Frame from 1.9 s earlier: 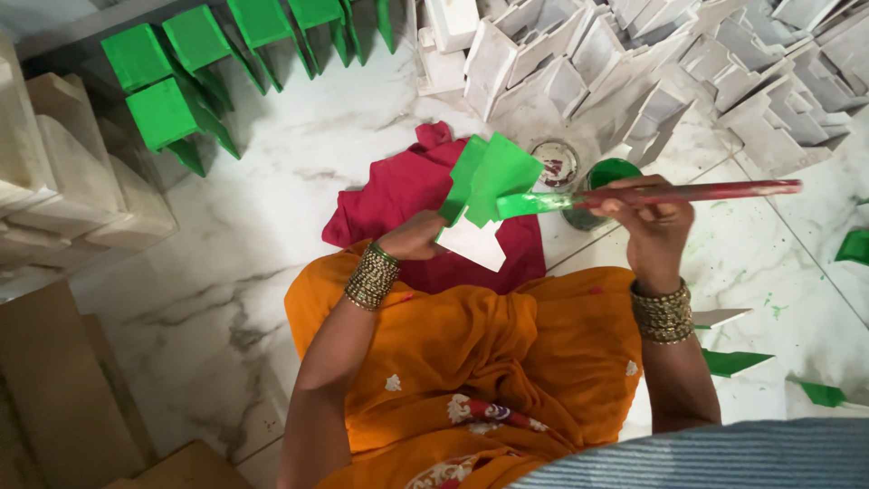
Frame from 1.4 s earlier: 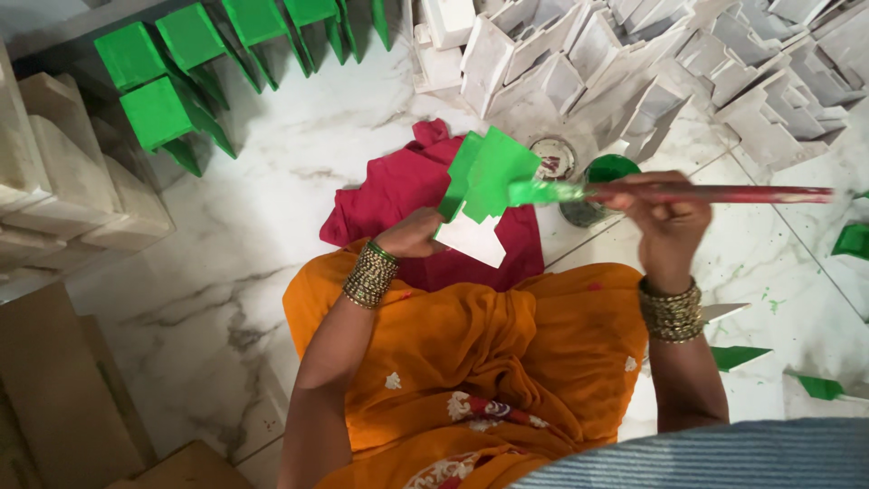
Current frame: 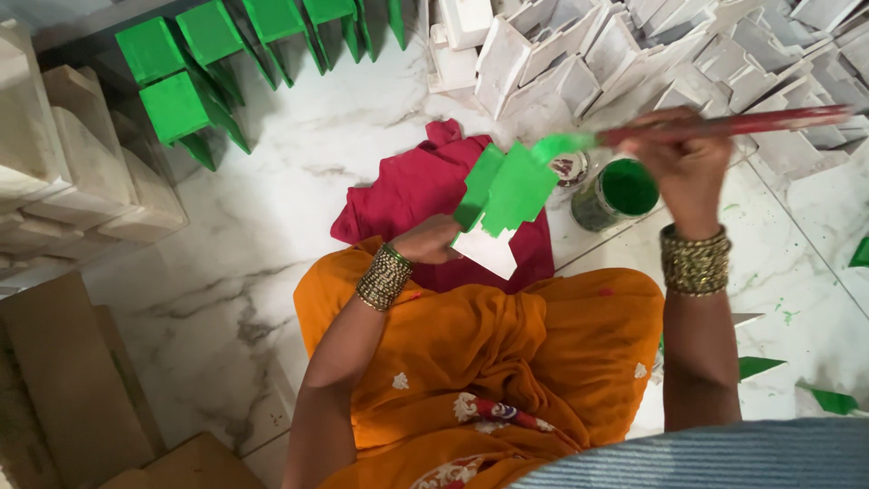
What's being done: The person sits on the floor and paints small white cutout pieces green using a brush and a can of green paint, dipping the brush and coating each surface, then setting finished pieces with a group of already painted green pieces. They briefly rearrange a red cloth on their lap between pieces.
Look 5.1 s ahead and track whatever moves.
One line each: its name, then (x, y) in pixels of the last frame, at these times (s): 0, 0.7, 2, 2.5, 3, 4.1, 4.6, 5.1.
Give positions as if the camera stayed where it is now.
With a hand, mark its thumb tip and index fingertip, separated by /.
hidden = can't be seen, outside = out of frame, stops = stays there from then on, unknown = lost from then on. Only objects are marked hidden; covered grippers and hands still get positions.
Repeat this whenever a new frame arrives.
red-handled paintbrush: (695, 129) (692, 120) (690, 165) (669, 164) (638, 173) (600, 281) (611, 278) (629, 285)
right hand: (622, 139)/(636, 131) (621, 126)/(638, 110) (636, 183)/(644, 172) (596, 172)/(611, 158) (581, 186)/(593, 170) (566, 279)/(574, 270) (572, 278)/(581, 267) (587, 279)/(595, 265)

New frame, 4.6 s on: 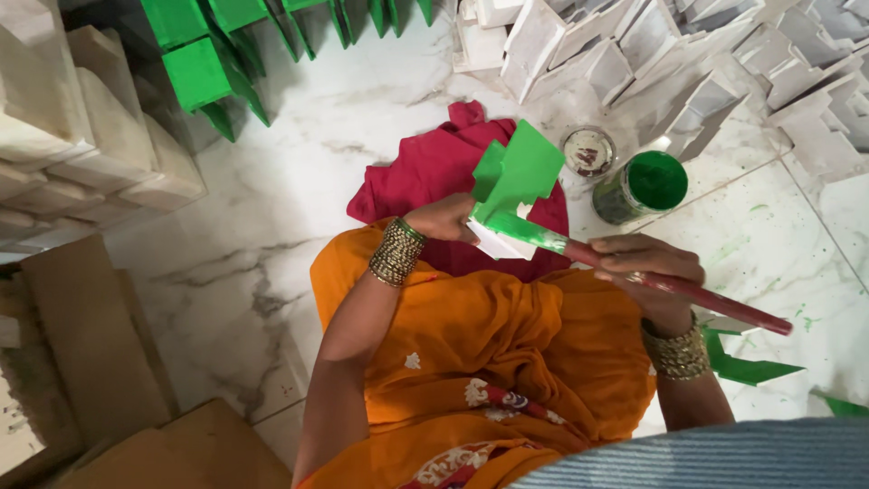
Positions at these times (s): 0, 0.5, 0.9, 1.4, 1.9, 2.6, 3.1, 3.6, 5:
green and white cutout piece: (513, 185) (513, 186) (515, 161) (492, 131) (498, 135) (496, 133) (503, 139) (517, 154) (515, 152)
red-handled paintbrush: (635, 273) (654, 281) (663, 210) (633, 245) (638, 258) (611, 248) (644, 221) (664, 202) (659, 285)
left hand: (476, 242)/(489, 224) (477, 242)/(491, 221) (481, 222)/(489, 214) (482, 202)/(497, 188) (483, 203)/(497, 194) (479, 204)/(497, 190) (480, 208)/(494, 195) (473, 220)/(493, 206) (484, 217)/(492, 208)
right hand: (594, 271)/(605, 260) (610, 272)/(620, 259) (641, 205)/(647, 200) (604, 233)/(620, 232) (600, 243)/(625, 232) (571, 240)/(596, 224) (599, 219)/(620, 201) (603, 222)/(610, 201) (616, 254)/(640, 247)

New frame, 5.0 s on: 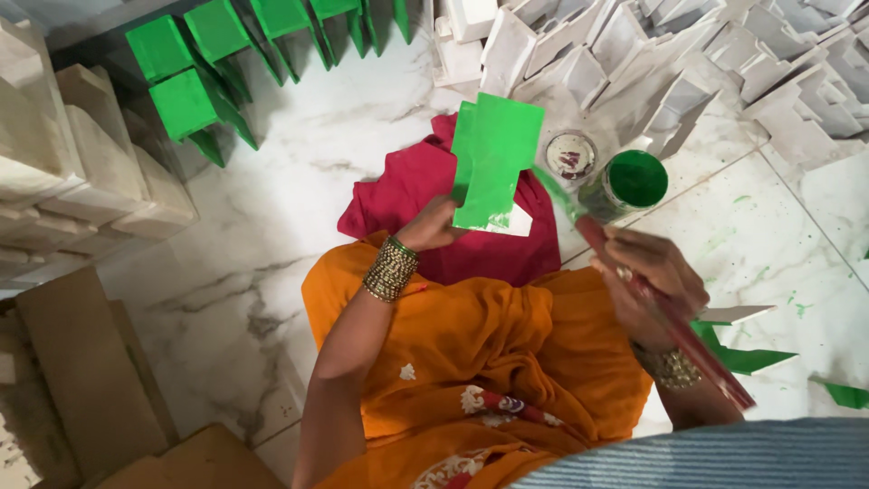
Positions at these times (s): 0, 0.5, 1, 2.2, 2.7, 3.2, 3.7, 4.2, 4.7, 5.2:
green and white cutout piece: (496, 162) (495, 159) (486, 154) (472, 142) (475, 143) (473, 143) (464, 137) (461, 134) (455, 129) (427, 129)
red-handled paintbrush: (635, 283) (609, 312) (586, 323) (540, 306) (526, 300) (527, 322) (570, 325) (579, 316) (619, 317) (603, 241)
left hand: (470, 226)/(477, 217) (470, 223)/(475, 216) (470, 219)/(476, 211) (468, 213)/(474, 197) (465, 213)/(469, 204) (461, 210)/(467, 198) (467, 206)/(467, 189) (466, 202)/(467, 194) (462, 198)/(463, 182) (453, 191)/(460, 181)
right hand: (593, 255)/(614, 247) (562, 298)/(571, 281) (533, 304)/(543, 293) (512, 284)/(516, 276) (500, 288)/(503, 281) (511, 308)/(503, 294) (530, 300)/(538, 292) (546, 288)/(550, 282) (568, 293)/(579, 276) (583, 232)/(602, 217)

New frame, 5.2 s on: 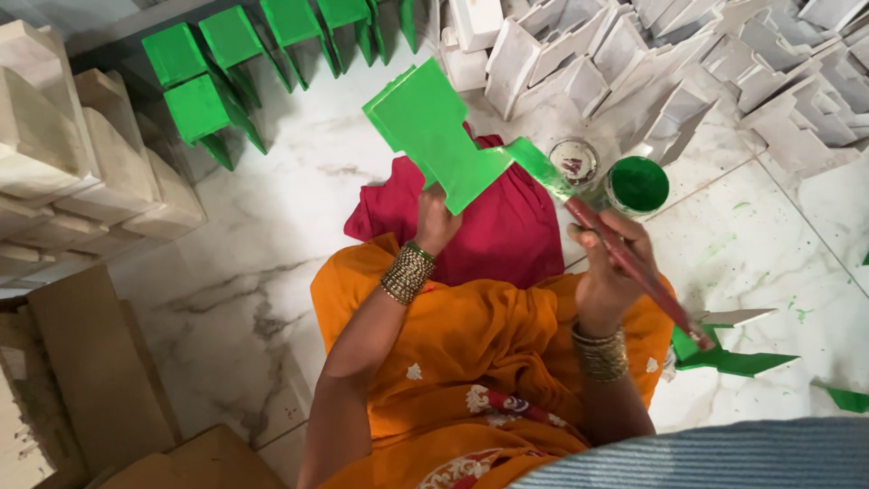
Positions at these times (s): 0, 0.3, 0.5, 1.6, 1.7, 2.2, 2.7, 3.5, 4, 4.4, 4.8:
green and white cutout piece: (434, 134) (425, 133) (418, 127) (427, 128) (426, 130) (426, 129) (423, 128) (429, 126) (504, 171) (513, 173) (516, 174)
red-handled paintbrush: (608, 242) (567, 236) (589, 256) (581, 246) (564, 238) (583, 238) (588, 240) (586, 258) (657, 186) (696, 98) (614, 170)
left hand: (460, 196)/(466, 186) (455, 195)/(462, 185) (450, 190)/(455, 180) (453, 192)/(459, 184) (451, 197)/(459, 184) (454, 193)/(458, 183) (454, 189)/(458, 183) (454, 191)/(461, 181) (481, 227)/(499, 214) (480, 240)/(504, 222) (478, 241)/(503, 220)
right hand: (589, 233)/(608, 218) (549, 232)/(569, 218) (566, 243)/(583, 232) (550, 224)/(574, 210) (541, 220)/(561, 204) (551, 217)/(571, 204) (555, 215)/(578, 204) (553, 241)/(571, 228) (594, 206)/(601, 192) (619, 92)/(635, 82) (551, 196)/(560, 185)

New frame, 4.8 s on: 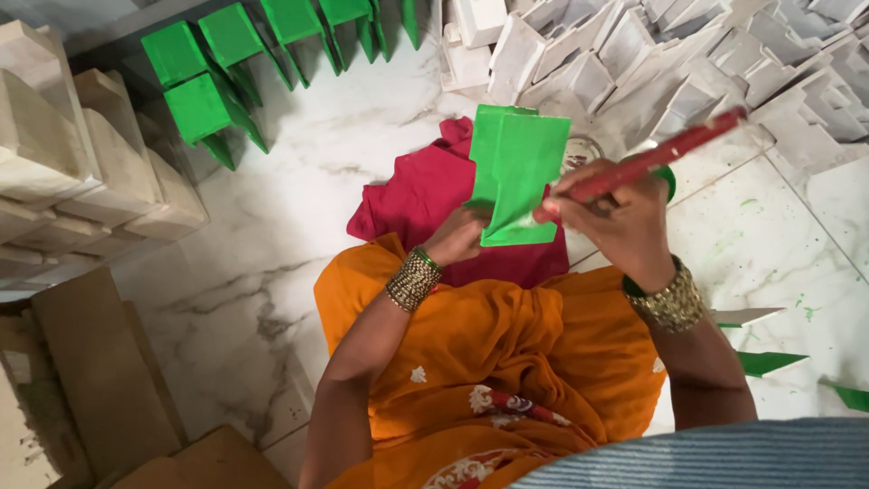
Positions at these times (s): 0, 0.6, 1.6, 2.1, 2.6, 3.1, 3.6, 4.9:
green and white cutout piece: (519, 174) (521, 177) (520, 179) (522, 178) (519, 175) (516, 184) (487, 147) (468, 142)
red-handled paintbrush: (618, 175) (644, 163) (702, 110) (698, 155) (743, 168) (789, 216) (722, 205) (674, 185)
left hand: (481, 241)/(506, 220) (483, 240)/(508, 224) (482, 240)/(505, 224) (482, 241)/(505, 228) (482, 235)/(503, 222) (489, 206)/(512, 182) (481, 204)/(493, 195) (488, 204)/(487, 199)
right hand: (554, 200)/(564, 189) (568, 188)/(580, 176) (618, 123)/(622, 118) (658, 144)/(682, 132) (701, 152)/(733, 142) (741, 193)/(772, 186) (689, 197)/(704, 188) (649, 185)/(664, 187)

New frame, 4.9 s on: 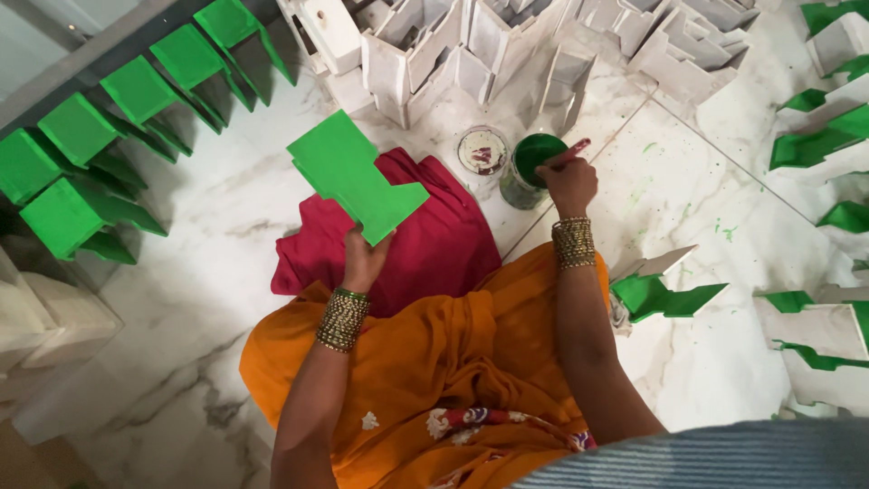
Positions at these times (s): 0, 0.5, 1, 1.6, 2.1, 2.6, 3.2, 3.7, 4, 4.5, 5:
red-handled paintbrush: (561, 159) (566, 156) (579, 158) (579, 154) (606, 164) (624, 174) (610, 188) (604, 199) (606, 206) (610, 210) (633, 206)
right hand: (540, 165)/(553, 163) (542, 152)/(555, 148) (555, 157)/(574, 160) (557, 147)/(570, 147) (601, 153)/(610, 153) (636, 167)/(634, 167) (618, 188)/(617, 177) (601, 210)/(599, 198) (597, 217)/(597, 209) (603, 219)/(602, 213) (623, 213)/(630, 202)

